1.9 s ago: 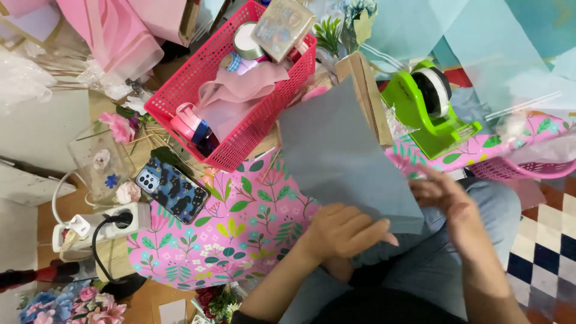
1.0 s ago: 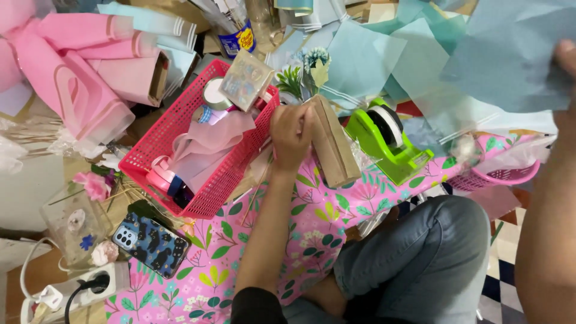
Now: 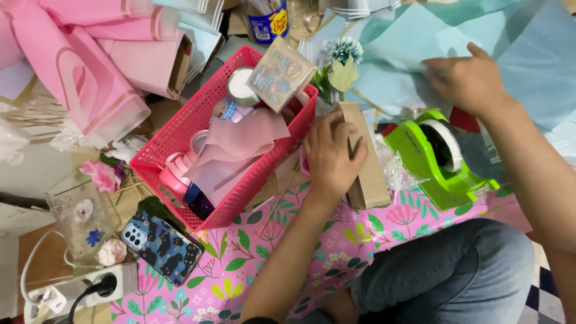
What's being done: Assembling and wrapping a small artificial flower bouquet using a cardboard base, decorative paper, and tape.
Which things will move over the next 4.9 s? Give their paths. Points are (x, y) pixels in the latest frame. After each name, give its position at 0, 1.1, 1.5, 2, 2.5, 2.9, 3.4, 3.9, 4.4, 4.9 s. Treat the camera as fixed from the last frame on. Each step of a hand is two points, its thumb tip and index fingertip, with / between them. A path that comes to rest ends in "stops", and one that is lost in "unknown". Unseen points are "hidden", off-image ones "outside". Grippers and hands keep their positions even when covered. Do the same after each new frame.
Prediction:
translucent teal sheet with gold edge: hidden (421, 63) (421, 63) (421, 63) (418, 59) (469, 75) (504, 268) (342, 299) (325, 272) (327, 265)
small flower bouquet on cardboard base: (356, 131) (356, 131) (356, 131) (356, 131) (356, 131) (339, 114) (295, 226) (325, 275) (328, 266) (328, 268)
pale blue sheet with white stripes: (403, 61) (535, 30) (538, 38) (538, 38) (538, 38) (538, 38) (538, 38) hidden hidden hidden
left hand: (362, 141)/(353, 130) (364, 143)/(354, 125) (364, 142)/(355, 124) (363, 141)/(352, 124) (371, 137)/(323, 105) (356, 133)/(315, 102) (316, 271)/(272, 228) (354, 309)/(305, 269) (361, 310)/(304, 263) (355, 306)/(309, 264)
right hand: (434, 77)/(431, 59) (549, 44)/(573, 19) (414, 103)/(423, 60) (417, 73)/(420, 49) (439, 28)/(455, 43) (531, 5)/(520, 8) (489, 200)/(467, 194) (361, 233)/(370, 204) (363, 245)/(362, 228) (350, 257)/(353, 250)

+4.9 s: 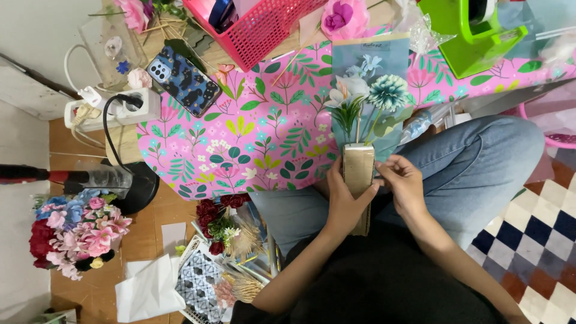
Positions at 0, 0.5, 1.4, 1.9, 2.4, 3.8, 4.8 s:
translucent teal sheet with gold edge: (372, 99) (376, 96) (392, 95) (399, 102) (399, 94) (414, 83) (423, 78)
small flower bouquet on cardboard base: (359, 153) (364, 151) (355, 140) (356, 155) (355, 151) (373, 148) (374, 145)
left hand: (380, 183)/(339, 154) (381, 183)/(343, 154) (361, 169)/(329, 146) (355, 187)/(331, 159) (353, 183)/(329, 158) (379, 177)/(348, 151) (385, 165)/(355, 142)
right hand: (378, 163)/(381, 158) (381, 165)/(382, 152) (373, 178)/(370, 160) (432, 107)/(431, 102) (441, 89)/(438, 77) (358, 209)/(385, 172) (355, 208)/(369, 173)

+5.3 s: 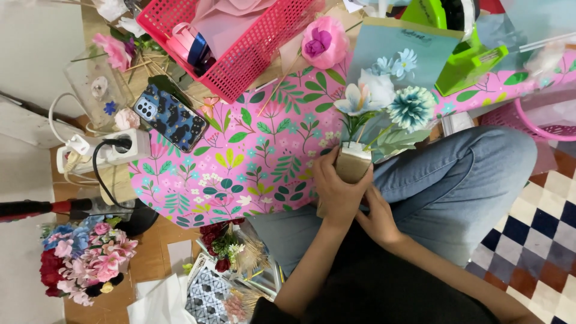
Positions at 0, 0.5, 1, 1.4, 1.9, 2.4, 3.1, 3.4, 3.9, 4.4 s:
translucent teal sheet with gold edge: (398, 81) (398, 79) (409, 79) (411, 93) (417, 92) (418, 44) (392, 46) (392, 52) (377, 50) (368, 76)
small flower bouquet on cardboard base: (360, 146) (358, 146) (358, 147) (362, 156) (359, 154) (356, 124) (348, 116) (345, 118) (349, 124) (336, 127)
left hand: (372, 166)/(338, 148) (372, 166)/(333, 142) (362, 172)/(334, 147) (363, 180)/(337, 154) (362, 183)/(335, 158) (363, 157)/(330, 125) (356, 148)/(326, 120) (357, 146)/(325, 121) (364, 151)/(327, 126) (350, 149)/(320, 122)
right hand: (350, 206)/(359, 175) (351, 206)/(359, 177) (427, 161)/(425, 152) (426, 68)/(438, 41) (456, 31)/(462, 27) (539, 81)/(532, 83) (409, 144)/(400, 136) (365, 154)/(360, 146) (382, 146)/(377, 141) (400, 130)/(398, 115)

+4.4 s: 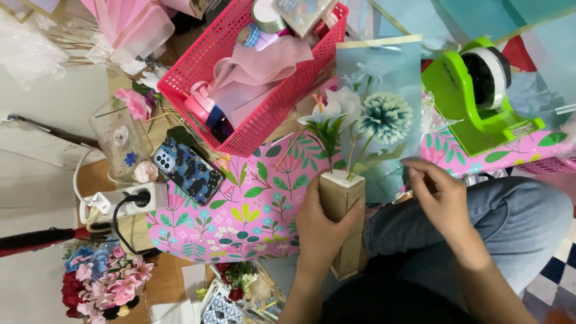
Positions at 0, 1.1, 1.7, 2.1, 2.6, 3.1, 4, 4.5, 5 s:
translucent teal sheet with gold edge: (380, 117) (384, 106) (384, 117) (388, 142) (365, 164) (369, 172) (396, 164) (414, 184) (423, 184)
small flower bouquet on cardboard base: (344, 180) (375, 180) (378, 175) (375, 192) (365, 210) (364, 218) (365, 212) (365, 220) (377, 227)
left hand: (358, 205)/(327, 173) (389, 209)/(359, 168) (405, 193)/(363, 169) (393, 221)/(353, 193) (368, 234)/(330, 208) (359, 233)/(341, 214) (359, 230)/(343, 211) (375, 245)/(342, 223) (381, 247)/(355, 226)
right hand: (413, 177)/(412, 160) (409, 161)/(412, 154) (405, 168)/(429, 162) (394, 203)/(401, 206) (385, 208)/(384, 204) (386, 227)/(394, 219) (381, 239)/(385, 226) (444, 221)/(433, 211) (453, 167)/(452, 161)

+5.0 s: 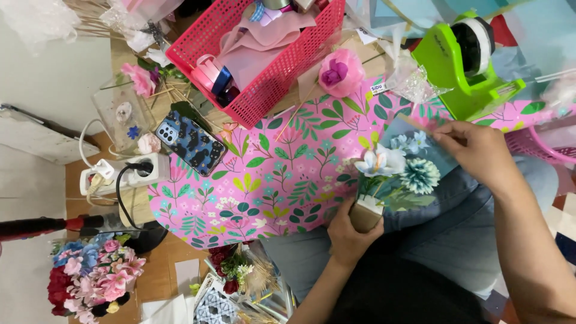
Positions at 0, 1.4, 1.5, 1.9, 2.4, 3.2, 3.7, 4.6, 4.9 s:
translucent teal sheet with gold edge: (414, 155) (385, 133) (382, 134) (387, 135) (424, 118) (410, 110) (405, 108) (406, 95) (404, 98)
small flower bouquet on cardboard base: (373, 198) (328, 154) (322, 145) (321, 138) (333, 129) (320, 134) stops
left hand: (378, 217)/(353, 196) (340, 165)/(301, 138) (335, 155)/(296, 131) (343, 135)/(299, 108) (351, 133)/(314, 98) (383, 174)/(382, 145) (384, 146)/(388, 137) (387, 138)/(379, 134) (382, 136)/(375, 137)
right hand: (440, 138)/(439, 133) (416, 168)/(417, 154) (410, 171)/(408, 158) (433, 171)/(419, 151) (460, 169)/(456, 150) (434, 164)/(430, 151) (441, 149)/(441, 138) (432, 142)/(439, 143) (428, 137)/(439, 135)

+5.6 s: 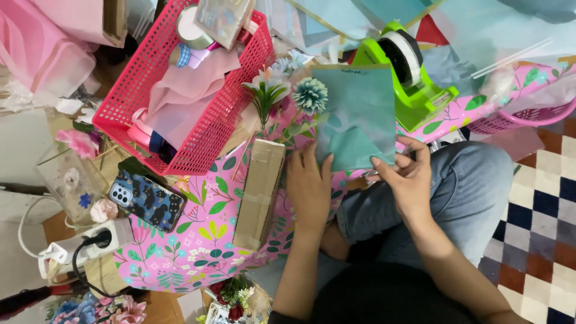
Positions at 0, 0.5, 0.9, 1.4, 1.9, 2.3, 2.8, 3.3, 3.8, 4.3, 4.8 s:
translucent teal sheet with gold edge: (356, 117) (361, 111) (375, 113) (374, 117) (377, 130) (333, 139) (321, 155) (324, 158) stops
small flower bouquet on cardboard base: (267, 157) (267, 157) (267, 157) (267, 157) (266, 148) (314, 207) (335, 204) (335, 200) (335, 201) (331, 197) (324, 195)
left hand: (333, 156)/(315, 143) (332, 153)/(318, 149) (336, 152)/(319, 159) (326, 186)/(305, 184) (286, 180)/(241, 152) (335, 239)/(294, 215) (343, 230)/(299, 205) (340, 225)/(308, 207) (338, 224)/(311, 209) (331, 219)/(310, 205) (347, 227)/(301, 208)
right hand: (375, 161)/(398, 138) (363, 161)/(364, 156) (371, 158)/(368, 156) (376, 164)/(377, 158) (387, 169)/(384, 190) (352, 181)/(351, 182) (342, 192)/(344, 186) (343, 193)/(346, 187) (353, 193)/(350, 187) (340, 217)/(344, 195) (358, 227)/(352, 201)

